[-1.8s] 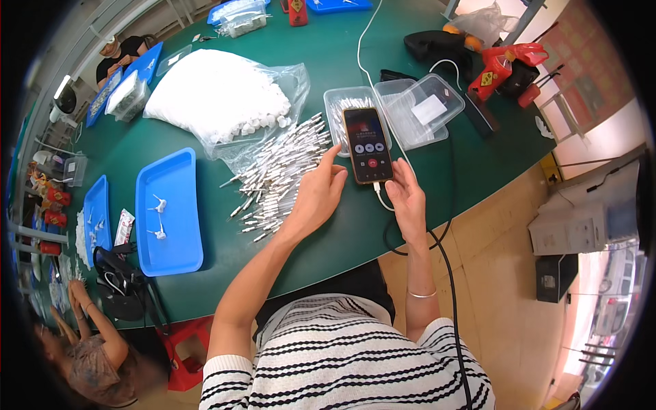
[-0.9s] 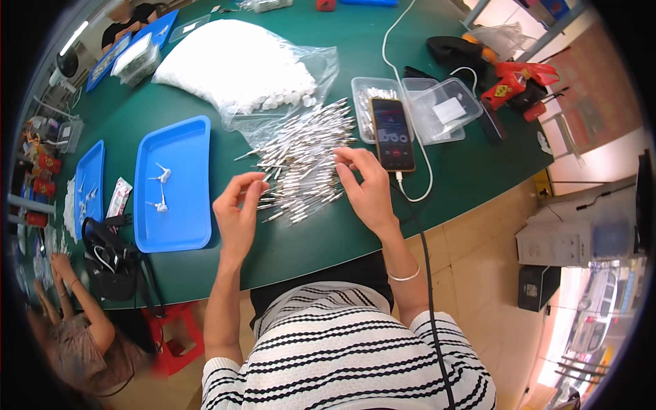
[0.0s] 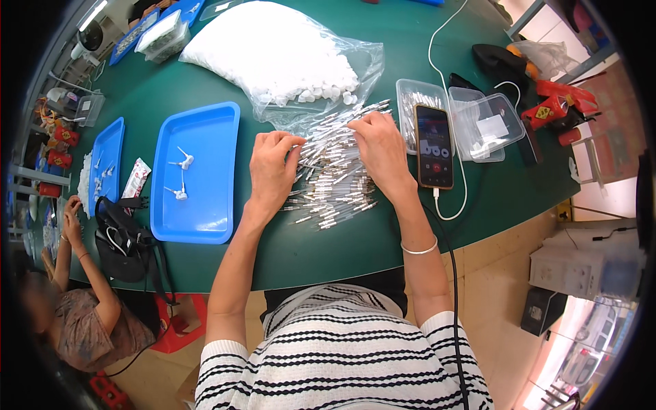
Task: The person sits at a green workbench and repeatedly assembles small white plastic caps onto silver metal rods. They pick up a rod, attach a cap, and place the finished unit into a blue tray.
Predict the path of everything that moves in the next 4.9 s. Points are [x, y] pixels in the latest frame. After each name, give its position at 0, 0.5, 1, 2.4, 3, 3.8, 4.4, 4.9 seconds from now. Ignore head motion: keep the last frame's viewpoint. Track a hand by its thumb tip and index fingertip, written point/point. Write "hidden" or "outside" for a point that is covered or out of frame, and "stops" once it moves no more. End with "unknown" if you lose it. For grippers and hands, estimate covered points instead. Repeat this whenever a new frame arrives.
small white plastic cap: hidden hidden hidden [327, 156] hidden hidden [302, 157] [316, 159]
silver and white metal rod: hidden hidden hidden [337, 145] [332, 146] [330, 158] [356, 139] [344, 143]
left hand: [298, 148]/[301, 142] [304, 105]/[306, 99] [310, 100]/[310, 96] [320, 162]/[321, 155] [309, 157]/[310, 150] [319, 169]/[320, 162] [307, 161]/[309, 147] [311, 155]/[317, 154]
right hand: [361, 133]/[354, 127] [361, 133]/[357, 132] [355, 122]/[359, 118] [334, 148]/[333, 147] [340, 145]/[341, 148] [332, 152]/[336, 154] [350, 142]/[348, 141] [343, 145]/[337, 140]

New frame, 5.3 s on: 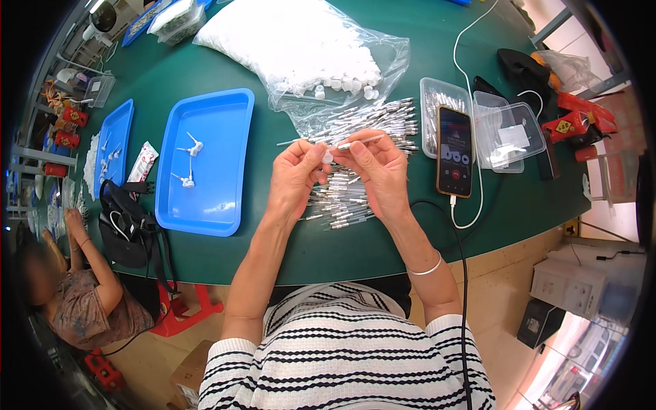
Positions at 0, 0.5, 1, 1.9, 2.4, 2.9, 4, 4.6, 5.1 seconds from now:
silver and white metal rod: [360, 142] [358, 147] [362, 147] [358, 151] [356, 151] stops
right hand: [358, 144]/[353, 139] [349, 153]/[349, 143] [354, 151]/[354, 144] [346, 156]/[350, 150] stops

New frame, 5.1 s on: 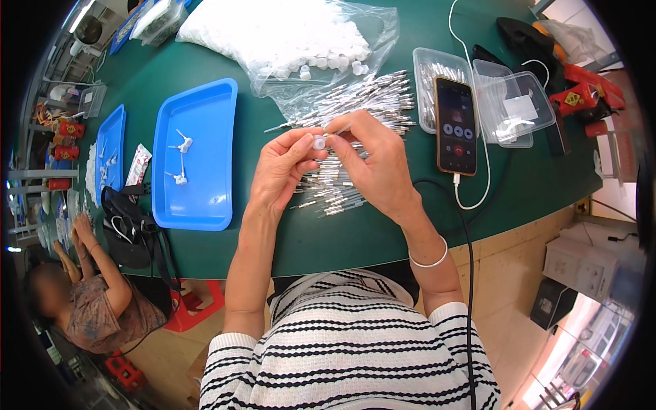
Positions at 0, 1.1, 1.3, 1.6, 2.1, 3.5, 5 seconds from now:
small white plastic cap: [319, 142] [319, 140] [318, 139] [316, 135] [315, 134] [310, 130] [343, 159]
left hand: [307, 135]/[318, 131] [306, 135]/[316, 130] [305, 135]/[314, 127] [307, 140]/[311, 125] [309, 141]/[311, 124] [308, 135]/[306, 121] [335, 155]/[336, 150]
right hand: [335, 140]/[336, 131] [331, 139]/[328, 133] [330, 140]/[328, 135] [334, 141]/[330, 137] [332, 141]/[340, 145] [329, 136]/[333, 137] [347, 160]/[342, 152]

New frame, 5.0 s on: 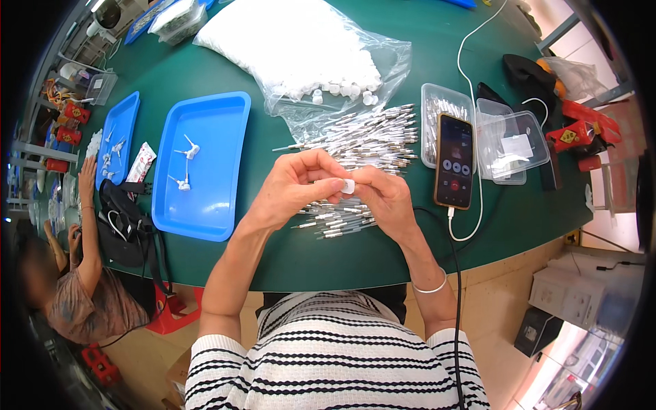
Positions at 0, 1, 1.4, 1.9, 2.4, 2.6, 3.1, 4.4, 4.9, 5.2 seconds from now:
small white plastic cap: [347, 187] [349, 175] [350, 174] [350, 175] [350, 177] [350, 179] [343, 180] [347, 183] [273, 172] [237, 170]
left hand: [341, 182]/[343, 178] [336, 178]/[339, 165] [337, 181]/[336, 174] [333, 180]/[330, 176] [338, 178]/[339, 174] [339, 176]/[341, 174] [333, 176]/[333, 175] [330, 173]/[344, 177] [260, 173]/[262, 174] [199, 160]/[195, 153]
right hand: [350, 187]/[346, 180] [354, 182]/[353, 174] [354, 182]/[354, 174] [356, 180]/[362, 174] [355, 184]/[359, 176] [354, 186]/[358, 177] [352, 187]/[356, 180] [351, 191]/[355, 181] [360, 181]/[365, 155] [383, 166]/[389, 144]

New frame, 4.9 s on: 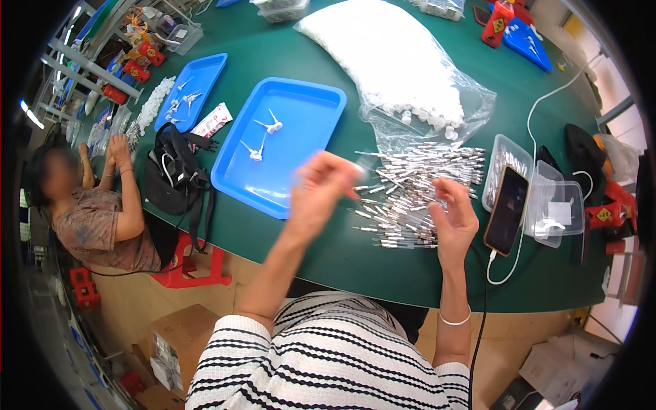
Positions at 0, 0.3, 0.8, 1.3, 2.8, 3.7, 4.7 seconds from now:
small white plastic cap: [360, 171] [321, 158] [269, 143] stops
silver and white metal rod: [372, 154] [372, 154] [365, 152] [426, 190] [457, 193] [453, 192] [447, 194]
left hand: [346, 168]/[347, 170] [281, 138]/[279, 130] [344, 154]/[345, 152] [403, 192]/[406, 183] [426, 189]/[426, 185] [425, 188]/[425, 184] [415, 188]/[418, 189]
right hand: [429, 203]/[440, 181] [452, 196]/[462, 178] [442, 196]/[449, 181] [424, 205]/[427, 192] [449, 194]/[446, 183] [447, 194]/[444, 182] [436, 197]/[438, 187]

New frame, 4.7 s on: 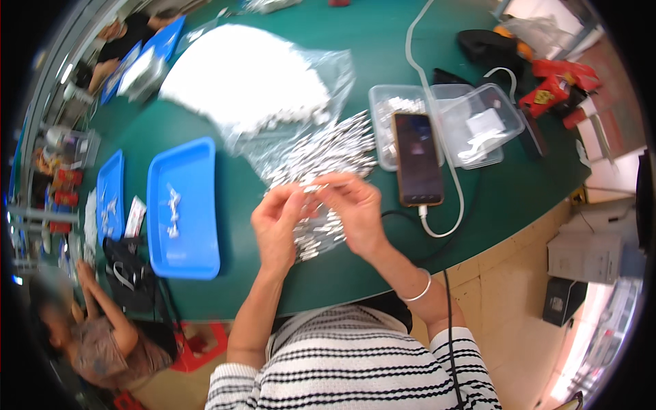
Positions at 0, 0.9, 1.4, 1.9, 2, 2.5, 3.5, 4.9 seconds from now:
silver and white metal rod: [322, 188] [342, 177] [335, 180] [341, 178] [339, 181] [340, 183] [337, 188] [332, 190]
left hand: [298, 195]/[303, 194] [298, 196]/[298, 183] [301, 197]/[302, 182] [293, 191]/[299, 178] [292, 190]/[299, 177] [295, 189]/[302, 183] [294, 188]/[308, 183] [293, 188]/[307, 185]
right hand: [322, 192]/[317, 182] [336, 180]/[325, 175] [330, 184]/[321, 179] [334, 183]/[327, 177] [332, 185]/[326, 178] [329, 187]/[329, 183] [323, 192]/[327, 186] [320, 193]/[325, 188]

